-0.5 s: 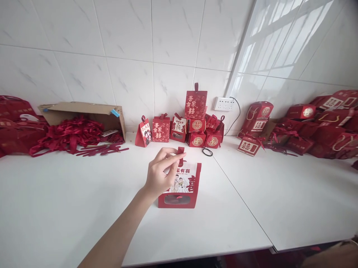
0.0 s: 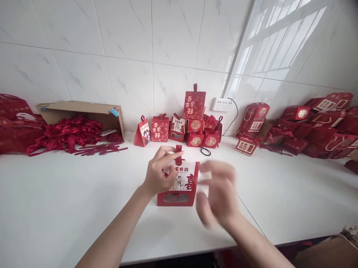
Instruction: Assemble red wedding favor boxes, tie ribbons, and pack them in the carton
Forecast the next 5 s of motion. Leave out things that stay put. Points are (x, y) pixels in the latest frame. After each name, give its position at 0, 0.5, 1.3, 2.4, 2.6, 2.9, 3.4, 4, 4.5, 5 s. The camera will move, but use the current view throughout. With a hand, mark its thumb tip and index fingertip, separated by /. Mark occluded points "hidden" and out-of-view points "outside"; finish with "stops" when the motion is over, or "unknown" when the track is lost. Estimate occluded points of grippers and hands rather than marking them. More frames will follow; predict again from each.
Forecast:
red favor box with window and ribbon: (178, 185) (178, 185) (178, 186) (180, 184) (185, 182) (187, 183) (188, 184) (189, 184) (187, 188) (186, 189)
left hand: (172, 165)/(185, 154) (176, 164)/(186, 153) (176, 163)/(186, 153) (175, 162)/(182, 152) (180, 162)/(179, 150) (180, 162)/(178, 164) (179, 164)/(180, 163) (178, 164)/(180, 165) (184, 166)/(181, 158) (183, 163)/(189, 159)

